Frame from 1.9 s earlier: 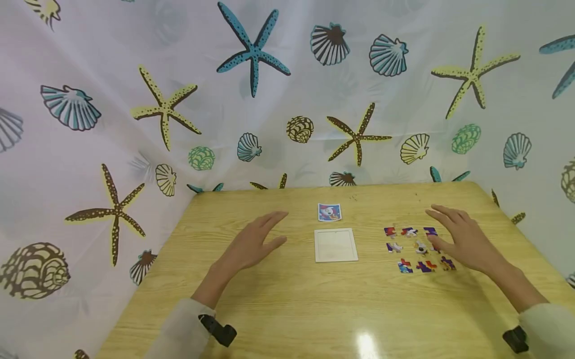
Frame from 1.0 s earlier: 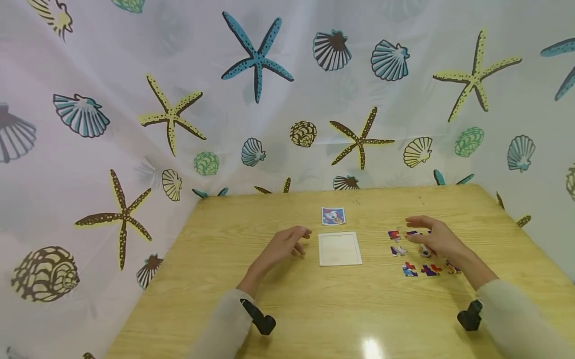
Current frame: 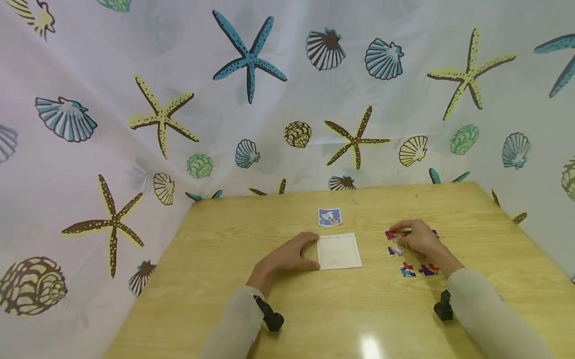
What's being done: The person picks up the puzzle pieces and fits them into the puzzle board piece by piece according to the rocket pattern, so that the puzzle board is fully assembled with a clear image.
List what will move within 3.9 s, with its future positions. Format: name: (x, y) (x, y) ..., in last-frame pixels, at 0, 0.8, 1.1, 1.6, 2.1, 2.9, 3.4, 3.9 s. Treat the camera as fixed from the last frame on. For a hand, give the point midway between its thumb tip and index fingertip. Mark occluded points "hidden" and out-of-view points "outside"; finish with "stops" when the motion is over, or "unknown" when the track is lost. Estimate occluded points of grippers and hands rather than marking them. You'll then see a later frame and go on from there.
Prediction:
red and dark blue corner puzzle piece: (392, 235) (391, 236) (391, 236) (383, 235) (371, 234) (344, 239) (332, 242) (328, 242)
right hand: (368, 229) (367, 230) (367, 230) (360, 229) (349, 228) (326, 233) (316, 237) (311, 237)

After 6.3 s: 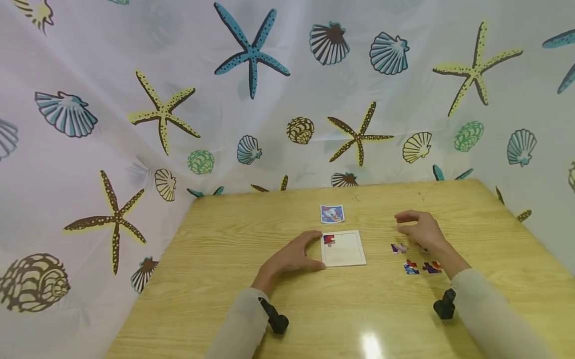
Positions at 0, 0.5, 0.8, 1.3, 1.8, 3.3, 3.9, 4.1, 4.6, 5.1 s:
red, white and blue edge puzzle piece: (414, 231) (414, 231) (413, 231) (413, 232) (412, 231) (361, 232) (348, 234) (345, 235) stops
right hand: (371, 218) (383, 220) (387, 222) (387, 226) (384, 224) (340, 227) (329, 229) (326, 230) (323, 232) (321, 233)

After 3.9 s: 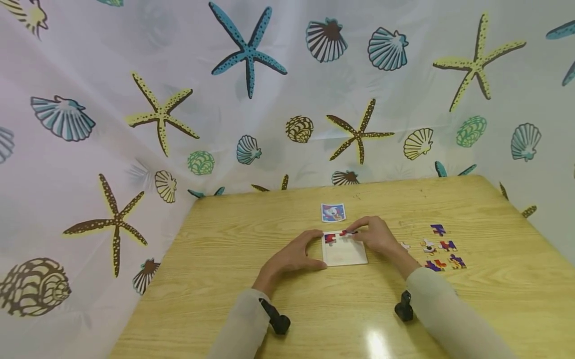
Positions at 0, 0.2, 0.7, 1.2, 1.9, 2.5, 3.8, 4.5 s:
right hand: (329, 228) (327, 229) (324, 231) (322, 232) (322, 234) (324, 229) (366, 222) (388, 221)

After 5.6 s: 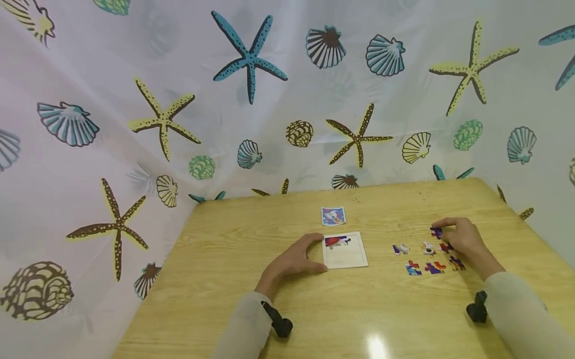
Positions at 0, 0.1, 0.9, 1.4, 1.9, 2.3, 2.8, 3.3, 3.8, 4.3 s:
purple-blue corner puzzle piece: (437, 232) (436, 232) (427, 228) (408, 230) (391, 233) (381, 233) (374, 233) (368, 233) (360, 234) (354, 238)
right hand: (407, 225) (407, 225) (398, 222) (383, 224) (367, 226) (358, 227) (352, 227) (346, 227) (339, 229) (335, 232)

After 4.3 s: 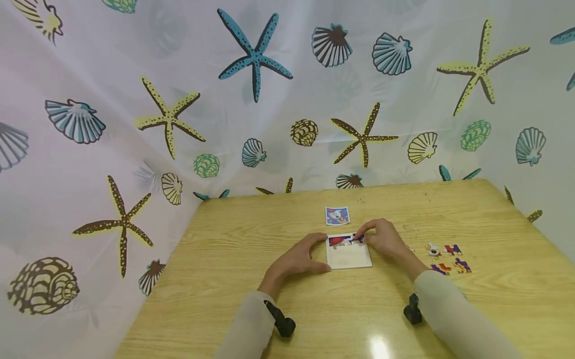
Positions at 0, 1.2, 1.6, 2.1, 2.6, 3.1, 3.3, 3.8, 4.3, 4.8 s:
right hand: (339, 232) (336, 235) (339, 229) (352, 227) (362, 229) (373, 233) (376, 236) (378, 242) stops

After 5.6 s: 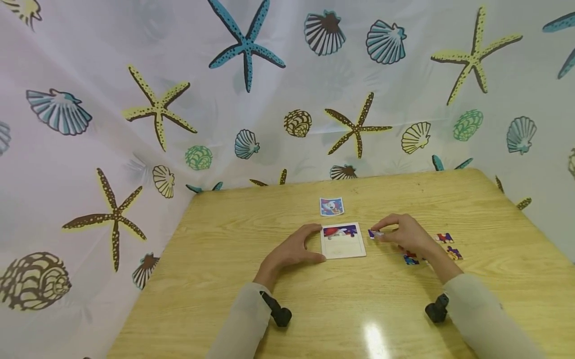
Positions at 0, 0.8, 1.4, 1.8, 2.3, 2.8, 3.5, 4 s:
blue and pale lavender edge puzzle piece: (376, 234) (350, 237) (339, 239) (335, 240) (332, 240) stops
right hand: (352, 228) (330, 232) (320, 233) (316, 234) (312, 235) (312, 236) (311, 236) (313, 230)

